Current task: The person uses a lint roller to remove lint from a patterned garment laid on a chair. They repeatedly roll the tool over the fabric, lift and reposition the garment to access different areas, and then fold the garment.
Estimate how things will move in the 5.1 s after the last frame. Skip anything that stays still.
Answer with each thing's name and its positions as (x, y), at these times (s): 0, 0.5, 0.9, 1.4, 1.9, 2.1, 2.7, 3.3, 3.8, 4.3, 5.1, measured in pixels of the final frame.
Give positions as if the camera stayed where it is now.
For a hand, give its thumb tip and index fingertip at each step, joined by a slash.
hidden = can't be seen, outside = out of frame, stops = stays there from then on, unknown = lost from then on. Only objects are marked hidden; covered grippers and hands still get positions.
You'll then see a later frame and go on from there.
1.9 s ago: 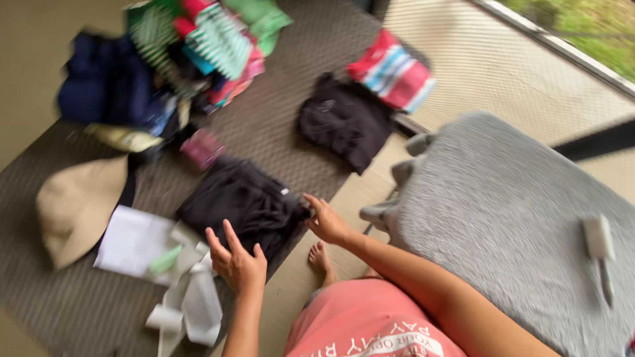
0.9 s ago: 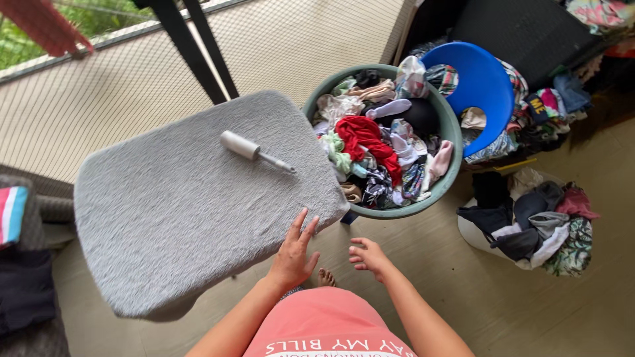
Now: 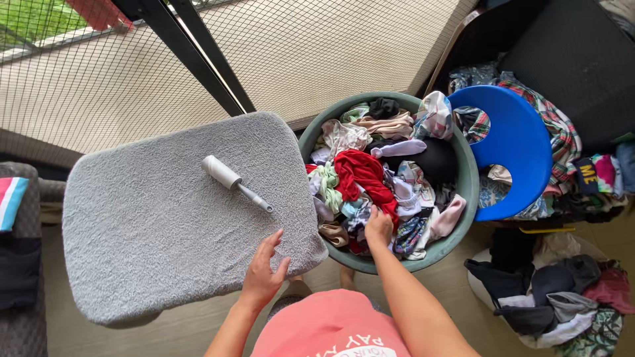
black and white patterned pants: (361, 216) (395, 208) (336, 146) (267, 205) (242, 238) (187, 246) (194, 206) (210, 215) (212, 192) (209, 186) (212, 178)
lint roller: (228, 178) (228, 178) (228, 178) (228, 178) (228, 178) (228, 178) (259, 165) (324, 191) (330, 138) (309, 128) (344, 145)
left hand: (288, 260)/(281, 230) (369, 210)/(371, 184) (318, 156)/(334, 154) (93, 261)/(150, 215) (125, 292)/(126, 288) (94, 280)/(87, 275) (149, 258)/(137, 259) (162, 256)/(159, 252) (113, 248)/(97, 242) (81, 196)/(83, 195) (90, 264)/(92, 256)
right hand: (373, 203)/(376, 211) (406, 221)/(383, 219) (373, 221)/(373, 198) (408, 130)/(378, 126) (360, 132)/(325, 125) (345, 85)/(302, 75) (292, 178)/(297, 169) (341, 220)/(346, 208) (346, 171)/(351, 165) (329, 148)/(333, 149) (361, 169)/(364, 165)

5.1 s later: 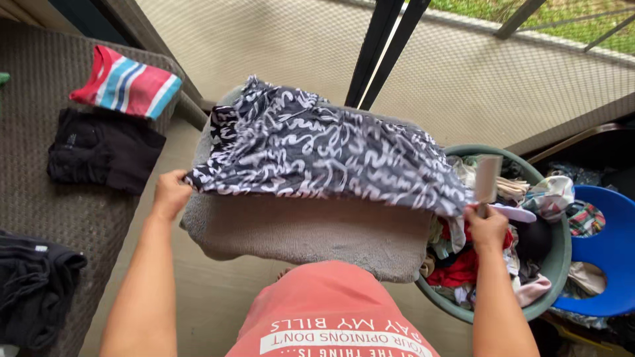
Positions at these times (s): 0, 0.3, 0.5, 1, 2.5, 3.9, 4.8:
black and white patterned pants: (322, 154) (311, 174) (309, 180) (319, 173) stops
lint roller: (486, 183) (472, 217) (457, 235) (309, 213) (261, 165) (349, 180) (411, 137)
left hand: (187, 183)/(191, 176) (184, 211)/(186, 202) (181, 213)/(182, 205) (312, 260)/(307, 222) (275, 266)/(273, 220) (293, 276)/(316, 236) (331, 277)/(351, 238)
right hand: (468, 209)/(472, 206) (456, 242)/(462, 240) (448, 259)/(453, 258) (337, 228)/(332, 221) (294, 174)/(279, 169) (372, 201)/(369, 197) (423, 158)/(419, 153)

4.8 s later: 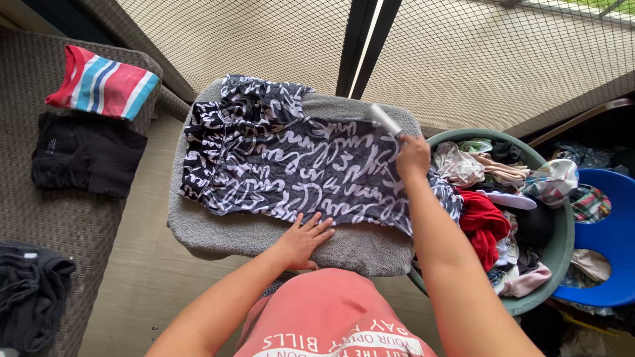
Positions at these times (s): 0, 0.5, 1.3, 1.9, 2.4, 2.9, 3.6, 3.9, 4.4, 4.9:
black and white patterned pants: (303, 167) (303, 167) (303, 167) (303, 167) (296, 159) (277, 166) stops
lint roller: (388, 123) (354, 191) (358, 142) (335, 150) (389, 119) (332, 101) (341, 129) (342, 171) (397, 121) (419, 150)
left hand: (314, 270)/(333, 230) (343, 262)/(354, 220) (348, 263)/(358, 231) (347, 259)/(355, 225) (317, 213)/(322, 210) (222, 217)/(226, 214) (316, 256)/(315, 221) (341, 260)/(344, 222) (344, 267)/(343, 227) (363, 267)/(369, 224)
right hand: (404, 143)/(400, 139) (381, 207)/(376, 201) (383, 156)/(375, 152) (358, 162)/(355, 160) (394, 148)/(401, 137) (339, 135)/(342, 131) (364, 143)/(360, 139) (370, 187)/(367, 188) (410, 145)/(411, 141) (435, 170)/(433, 167)

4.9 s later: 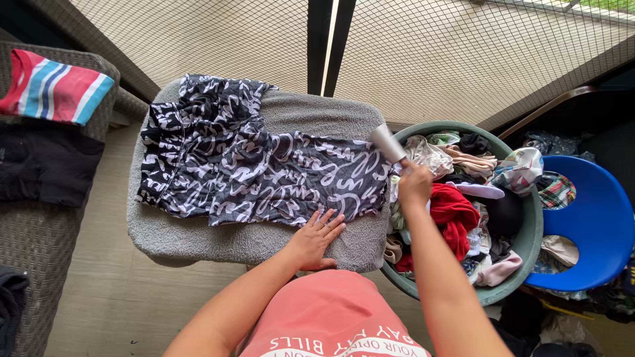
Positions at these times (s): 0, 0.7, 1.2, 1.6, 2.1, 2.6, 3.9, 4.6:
black and white patterned pants: (248, 164) (248, 164) (248, 164) (248, 164) (250, 171) (231, 188) (180, 197) (238, 218)
lint roller: (390, 147) (412, 139) (331, 151) (299, 196) (338, 126) (328, 190) (360, 72) (359, 138)
left hand: (337, 266)/(342, 223) (335, 266)/(341, 225) (311, 264)/(312, 222) (307, 265)/(309, 223) (256, 221)/(254, 193) (268, 154)/(273, 162) (84, 217)/(74, 208) (133, 184)/(140, 189)
right hand: (406, 166)/(404, 164) (423, 167)/(421, 161) (354, 168)/(352, 167) (332, 202)/(328, 200) (339, 161)/(350, 142) (325, 221)/(327, 218) (314, 104)/(320, 106) (344, 168)/(353, 168)

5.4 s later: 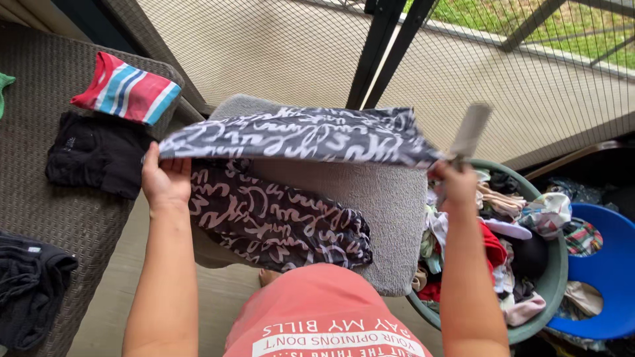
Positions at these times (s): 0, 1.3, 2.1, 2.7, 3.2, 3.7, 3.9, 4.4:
black and white patterned pants: (288, 164) (280, 189) stops
lint roller: (469, 135) (416, 148) (353, 208) (356, 176) (385, 108) (330, 145) (357, 112) (308, 149)
left hand: (149, 146)/(162, 143) (358, 260)/(370, 239) (349, 265)/(352, 225) (342, 268)/(342, 223) (336, 269)/(333, 224) (318, 268)/(313, 226) (316, 263)/(309, 225) (288, 264)/(290, 221)
right hand: (440, 165)/(443, 162) (431, 178)/(429, 175) (386, 216)/(381, 211) (386, 190)/(382, 191) (394, 135)/(392, 134) (353, 157)/(348, 156) (364, 143)/(363, 140) (331, 162)/(329, 159)

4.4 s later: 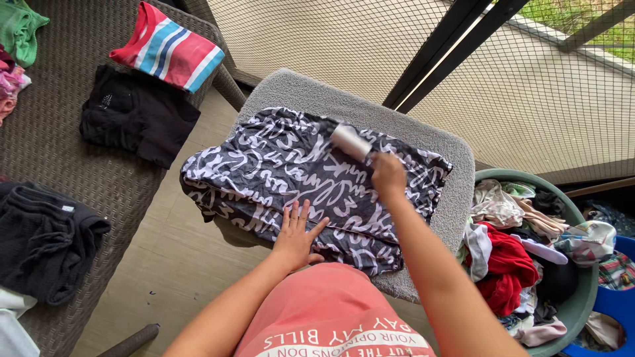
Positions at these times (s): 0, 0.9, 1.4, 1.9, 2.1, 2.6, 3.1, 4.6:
black and white patterned pants: (319, 186) (319, 186) (319, 186) (319, 186) (319, 186) (321, 188) (345, 178) (356, 213)
lint roller: (354, 145) (347, 111) (326, 108) (275, 160) (303, 98) (431, 195) (590, 178) (353, 177)
left hand: (323, 260)/(328, 218) (310, 248)/(311, 206) (292, 250)/(303, 208) (280, 248)/(289, 205) (284, 250)/(292, 208) (281, 214)/(287, 202) (298, 189)/(299, 186) (326, 258)/(328, 250)
right hand: (377, 161)/(375, 157) (361, 141)/(359, 138) (343, 128)/(342, 128) (306, 171)/(299, 167) (324, 118)/(323, 116) (412, 212)/(438, 214) (528, 191)/(540, 192) (379, 199)/(370, 187)

